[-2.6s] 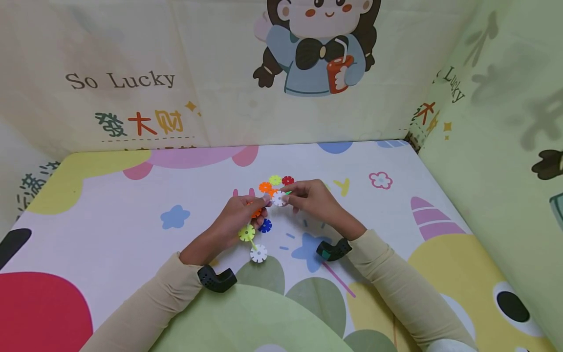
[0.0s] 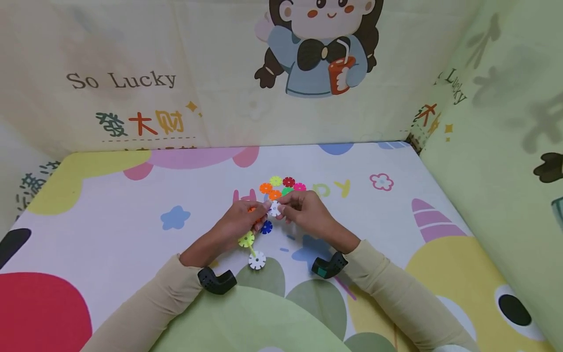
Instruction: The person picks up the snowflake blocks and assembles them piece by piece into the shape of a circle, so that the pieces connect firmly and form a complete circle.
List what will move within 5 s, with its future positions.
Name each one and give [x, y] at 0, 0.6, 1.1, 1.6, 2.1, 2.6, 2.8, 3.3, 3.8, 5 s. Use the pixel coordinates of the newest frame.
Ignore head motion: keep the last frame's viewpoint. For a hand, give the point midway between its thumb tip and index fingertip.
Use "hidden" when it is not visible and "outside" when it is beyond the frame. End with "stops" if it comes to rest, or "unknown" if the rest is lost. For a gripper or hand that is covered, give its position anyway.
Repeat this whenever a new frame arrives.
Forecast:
white snowflake block: [274, 209] [265, 202] [265, 204] [266, 206] stops
pink snowflake block: [300, 187] [300, 187] [300, 187] [299, 187] [302, 190] [295, 194] [289, 197] [280, 204] [277, 207] [273, 206]
right hand: [276, 208] [293, 193] [305, 185] [300, 185] [301, 192] [297, 194] [292, 198] [283, 205] [280, 208] [277, 209]

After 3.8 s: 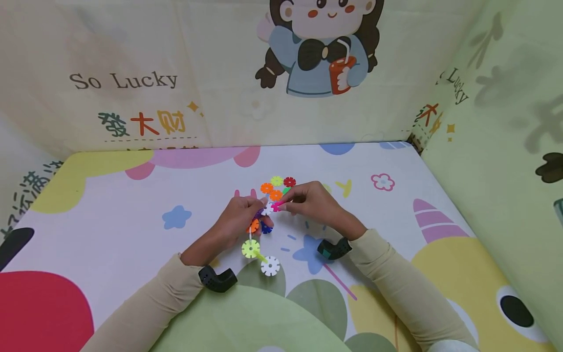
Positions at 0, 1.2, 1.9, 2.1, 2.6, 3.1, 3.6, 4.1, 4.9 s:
white snowflake block: [267, 209] [267, 210] [264, 207] [262, 206] [259, 207] [254, 206] [255, 210] stops
pink snowflake block: [277, 206] [273, 206] [273, 201] [270, 198] stops
right hand: [280, 208] [277, 208] [281, 205] [286, 200] [294, 192] [289, 193] [289, 193] [291, 192] [284, 195]

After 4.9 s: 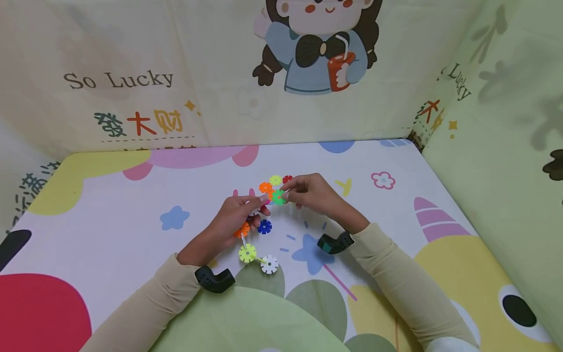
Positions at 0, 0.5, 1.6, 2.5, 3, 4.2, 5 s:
pink snowflake block: [266, 202] [265, 206] hidden [261, 200] hidden [252, 206] [253, 207]
green snowflake block: [280, 198] [276, 202] [276, 206] [269, 191] [261, 190] [261, 196] [261, 199]
red snowflake block: [287, 179] [287, 179] [287, 179] [287, 179] [287, 179] [288, 181] [282, 191]
left hand: [267, 206] [267, 206] [268, 211] [262, 194] [258, 194] [259, 195] [260, 200]
right hand: [282, 195] [278, 199] [277, 203] [285, 184] [293, 179] [288, 180] [285, 192]

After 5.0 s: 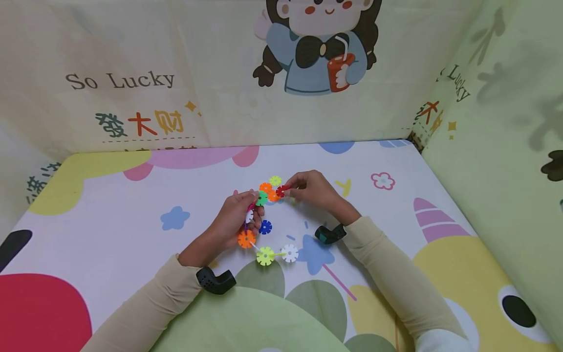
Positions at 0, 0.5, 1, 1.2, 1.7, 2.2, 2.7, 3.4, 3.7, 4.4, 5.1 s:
white snowflake block: [249, 216] [250, 218] [249, 219] [250, 219] [250, 221] [249, 221] [247, 219] [246, 223] [245, 224] [243, 225] [240, 225]
green snowflake block: [261, 198] [262, 201] [262, 201] [262, 201] [261, 203] [261, 204] [259, 201] [255, 203] [256, 207] [249, 201] [247, 203]
red snowflake block: [281, 191] [276, 197] [272, 198] [272, 198] [271, 201] [269, 201] [270, 199] [268, 201] [270, 203] hidden hidden
right hand: [285, 192] [280, 197] [275, 200] [275, 201] [273, 204] [272, 204] [277, 202] [278, 192] [275, 195] [280, 193] [281, 188]

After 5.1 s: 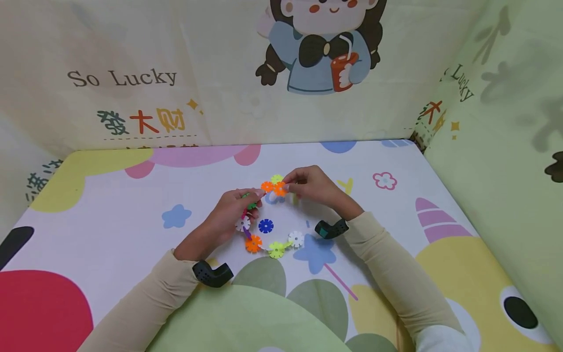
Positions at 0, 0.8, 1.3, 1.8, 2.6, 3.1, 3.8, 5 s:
orange snowflake block: [281, 189] [274, 195] [272, 197] [272, 199] [269, 195] [261, 191] [258, 194] [258, 194]
left hand: [262, 195] [264, 196] [265, 203] [267, 206] [262, 195] stops
right hand: [284, 187] [276, 192] [273, 194] [271, 195] [278, 185] [284, 181] stops

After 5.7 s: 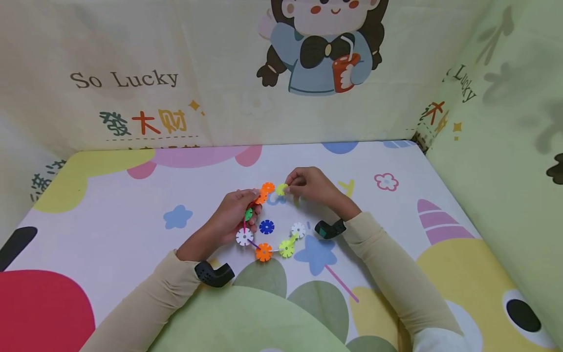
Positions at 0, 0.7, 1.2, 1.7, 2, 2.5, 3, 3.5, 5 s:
orange snowflake block: [261, 197] [261, 198] [260, 199] [258, 199] [258, 198] [259, 200] [259, 201] [255, 202] [245, 199]
yellow-green snowflake block: [281, 189] [274, 196] [271, 197] [268, 196] [266, 195] [266, 197] [267, 197] [267, 196] hidden
right hand: [286, 189] [277, 196] [273, 198] [270, 198] [270, 198] [269, 201] [270, 199] [275, 193] [267, 188]

